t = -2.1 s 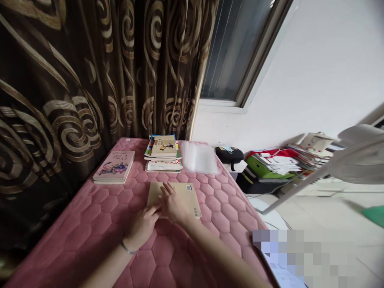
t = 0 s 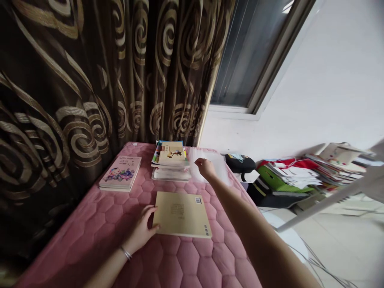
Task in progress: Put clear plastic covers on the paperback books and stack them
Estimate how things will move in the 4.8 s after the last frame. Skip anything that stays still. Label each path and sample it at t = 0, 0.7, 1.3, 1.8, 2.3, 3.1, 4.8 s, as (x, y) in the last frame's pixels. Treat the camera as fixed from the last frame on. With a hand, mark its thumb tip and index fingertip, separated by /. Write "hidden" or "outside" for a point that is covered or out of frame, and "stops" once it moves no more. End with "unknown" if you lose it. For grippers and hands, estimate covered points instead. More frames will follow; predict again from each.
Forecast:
beige paperback book: (181, 214) (181, 213) (181, 214) (181, 214) (181, 214) (178, 213) (182, 242)
left hand: (155, 223)/(158, 209) (157, 222)/(158, 208) (157, 226)/(162, 221) (159, 225)/(162, 219) (158, 203)/(158, 206) (181, 231)/(189, 221) unknown
right hand: (198, 163)/(195, 163) (198, 179)/(195, 179) (204, 234)/(195, 226) (206, 229)/(198, 223) (206, 211)/(202, 212) (187, 211)/(179, 203) (166, 234)/(159, 216)

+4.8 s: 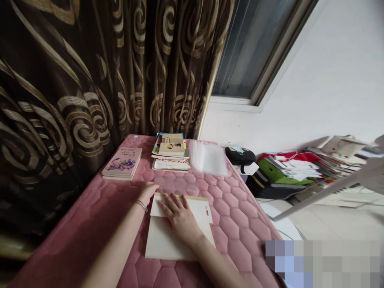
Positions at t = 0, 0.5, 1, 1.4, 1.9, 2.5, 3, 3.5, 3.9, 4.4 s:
right hand: (165, 217)/(158, 201) (166, 217)/(159, 200) (164, 217)/(158, 199) (190, 199)/(188, 187) (196, 193)/(203, 183) (196, 194)/(202, 182) (197, 195)/(201, 183) (196, 195)/(201, 182) (198, 193)/(197, 186) (197, 193)/(198, 189)

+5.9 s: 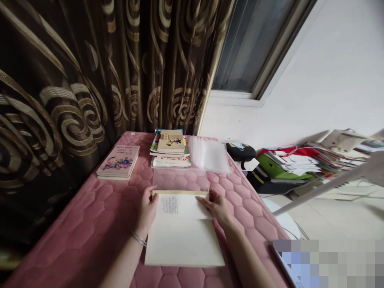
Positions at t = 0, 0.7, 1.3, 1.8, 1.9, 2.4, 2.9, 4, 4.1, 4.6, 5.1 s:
beige paperback book: (183, 224) (183, 222) (183, 222) (183, 222) (183, 222) (183, 221) (183, 220) (183, 219) stops
right hand: (198, 196)/(202, 194) (199, 195)/(201, 197) (201, 196)/(201, 203) (201, 197)/(199, 201) (202, 197)/(199, 200) (202, 198)/(202, 205) (202, 197)/(201, 204) (204, 197)/(201, 203) (203, 196)/(202, 203) (204, 197)/(201, 203) (204, 197)/(199, 197)

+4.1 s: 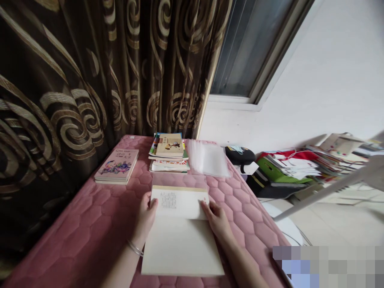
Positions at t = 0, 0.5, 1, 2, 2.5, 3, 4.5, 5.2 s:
beige paperback book: (182, 225) (181, 223) (181, 222) (181, 221) (181, 220) (181, 220) (181, 217) (181, 216)

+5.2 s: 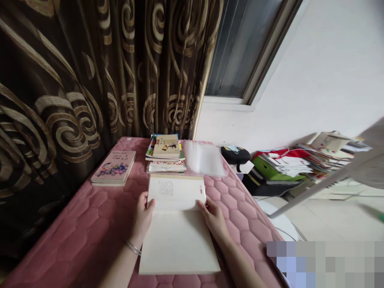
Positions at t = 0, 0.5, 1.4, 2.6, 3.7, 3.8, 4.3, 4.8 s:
clear plastic book cover: (176, 180) (177, 180) (177, 181) (173, 189) (173, 187) (173, 187) (172, 187) (175, 188)
left hand: (155, 199)/(153, 195) (155, 199)/(153, 196) (155, 199)/(152, 197) (152, 200)/(155, 195) (174, 196)/(175, 184) (175, 196)/(172, 183) (164, 190)/(157, 180) (172, 193)/(169, 183)
right hand: (199, 201)/(195, 202) (197, 203)/(195, 203) (197, 202)/(197, 204) (194, 198)/(190, 197) (174, 191)/(176, 182) (178, 190)/(182, 182) (182, 190)/(188, 182) (181, 190)/(186, 181)

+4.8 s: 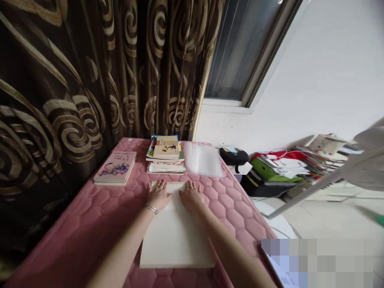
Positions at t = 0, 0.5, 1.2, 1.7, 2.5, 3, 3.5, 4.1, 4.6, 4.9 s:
left hand: (172, 193)/(169, 183) (170, 193)/(166, 182) (172, 195)/(172, 185) (166, 192)/(167, 183) (160, 211)/(160, 201) (159, 211)/(160, 203) (160, 211)/(159, 206) (160, 212)/(160, 207) (160, 212)/(159, 205) (160, 212)/(159, 209)
right hand: (180, 190)/(185, 181) (178, 189)/(181, 182) (176, 191)/(182, 181) (179, 190)/(181, 181) (162, 192)/(168, 184) (150, 182)/(158, 181) (150, 194)/(156, 189) (151, 197)/(157, 190) (150, 182)/(158, 182) (151, 198)/(156, 196)

